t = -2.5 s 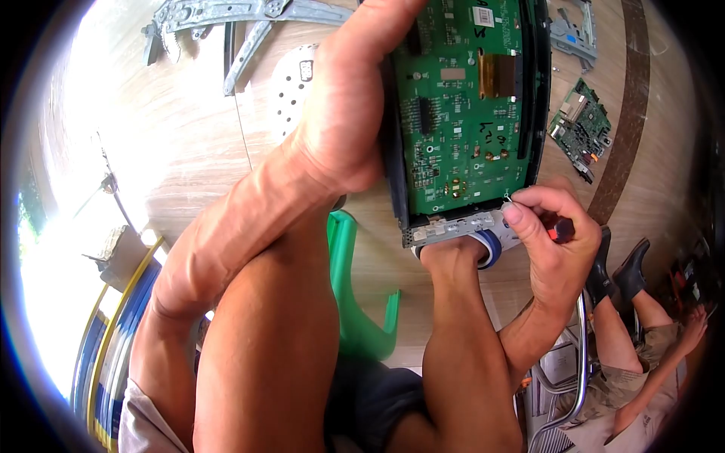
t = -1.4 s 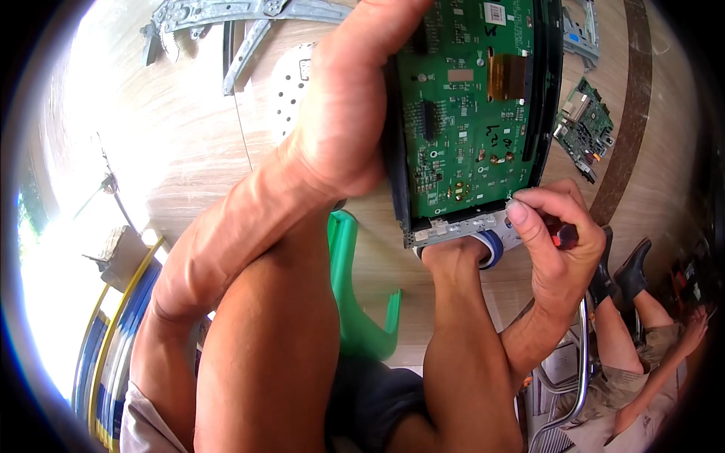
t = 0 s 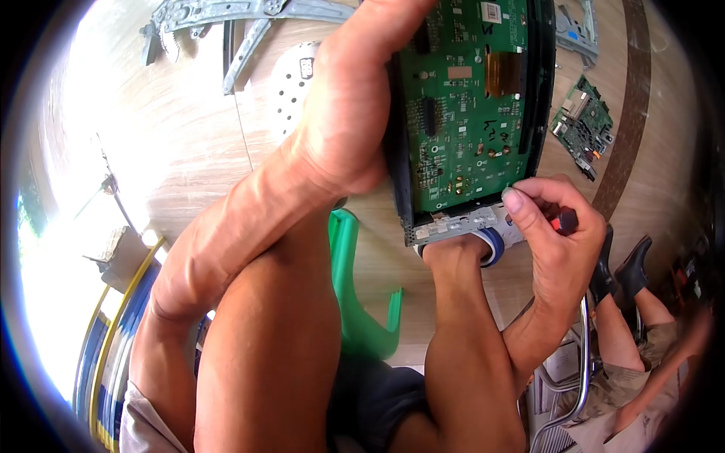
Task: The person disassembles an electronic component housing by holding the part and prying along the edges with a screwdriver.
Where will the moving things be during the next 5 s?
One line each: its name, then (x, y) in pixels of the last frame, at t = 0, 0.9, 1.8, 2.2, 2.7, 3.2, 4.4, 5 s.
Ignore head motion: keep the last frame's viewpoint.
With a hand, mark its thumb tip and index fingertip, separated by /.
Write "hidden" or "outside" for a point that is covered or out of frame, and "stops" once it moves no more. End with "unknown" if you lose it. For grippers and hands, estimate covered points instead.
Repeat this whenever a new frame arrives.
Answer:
black housing with green circuit board: (472, 93) (473, 97) (469, 62) (477, 73) (478, 66) hidden (468, 59) (459, 63)
red-handled screwdriver: (565, 222) (561, 217) (560, 217) (559, 214) (554, 210) (553, 223) (565, 227) (664, 307)
left hand: outside outside outside outside outside/(495, 2) unknown

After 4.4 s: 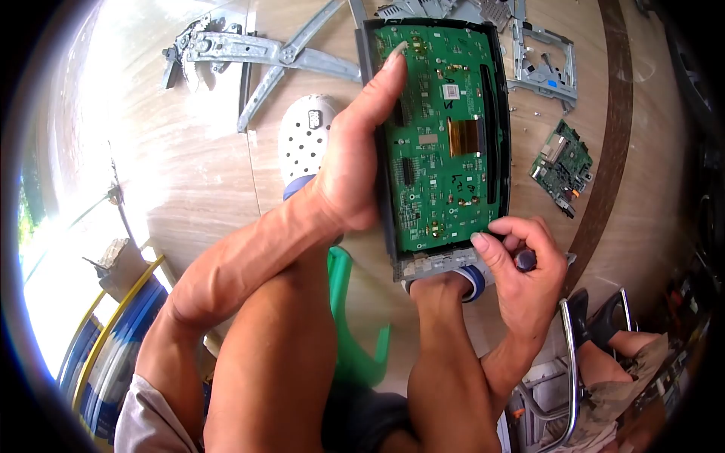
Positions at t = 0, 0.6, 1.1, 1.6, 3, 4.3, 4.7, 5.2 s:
red-handled screwdriver: (524, 259) (621, 319) (579, 308) (590, 320) (586, 314) (590, 310) (595, 301) (587, 302)
left hand: (390, 51)/(464, 73) (420, 30)/(465, 62) (383, 49)/(462, 66) (385, 56)/(453, 72) (371, 57)/(454, 71) (369, 54)/(452, 68) (366, 51)/(454, 67) (378, 45)/(450, 63)

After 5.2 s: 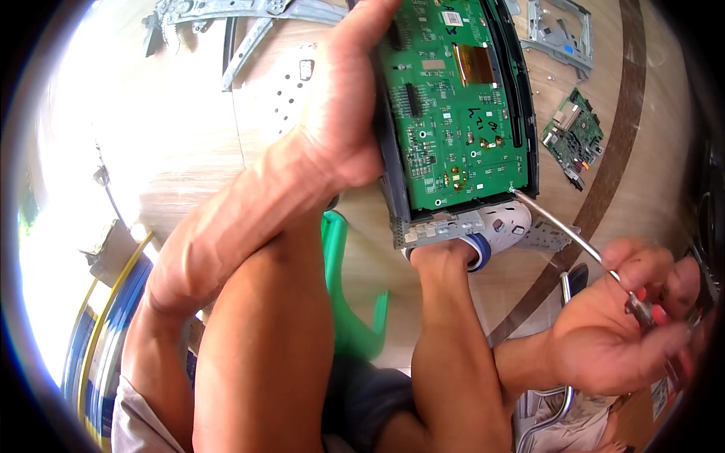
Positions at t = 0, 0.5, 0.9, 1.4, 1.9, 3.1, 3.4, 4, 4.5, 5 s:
red-handled screwdriver: (626, 291) (636, 287) (658, 248) (646, 275) (650, 287) (654, 292) (656, 289) (656, 279) stops
left hand: outside outside/(487, 7) outside/(483, 2) outside/(483, 4) outside outside outside outside unknown

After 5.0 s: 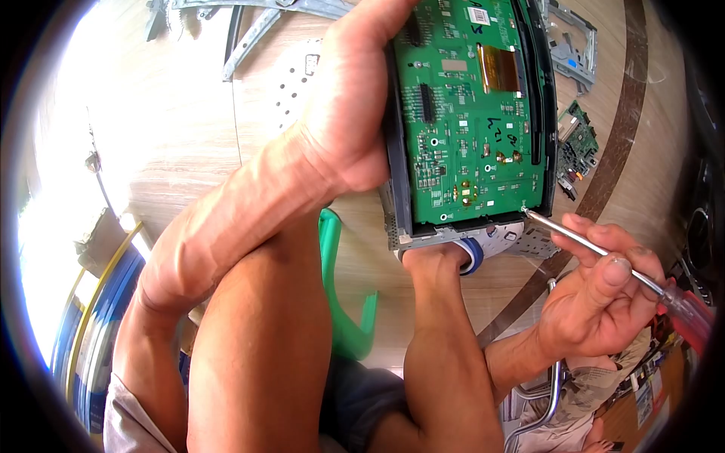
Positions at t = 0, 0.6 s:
red-handled screwdriver: (650, 284) (643, 299)
right hand: (628, 269)/(632, 233) (602, 262)/(617, 253)

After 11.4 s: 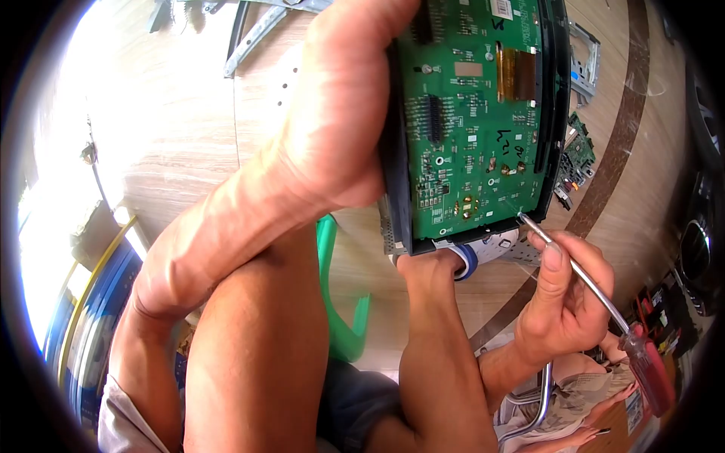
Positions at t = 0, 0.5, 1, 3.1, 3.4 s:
black housing with green circuit board: hidden hidden (469, 84) (447, 100) (445, 99)
red-handled screwdriver: (618, 320) (599, 332) (599, 318) (544, 156) (531, 145)
right hand: (545, 243)/(566, 235) (532, 241)/(556, 235) (550, 233)/(554, 224) (521, 158)/(520, 160) (510, 157)/(516, 157)

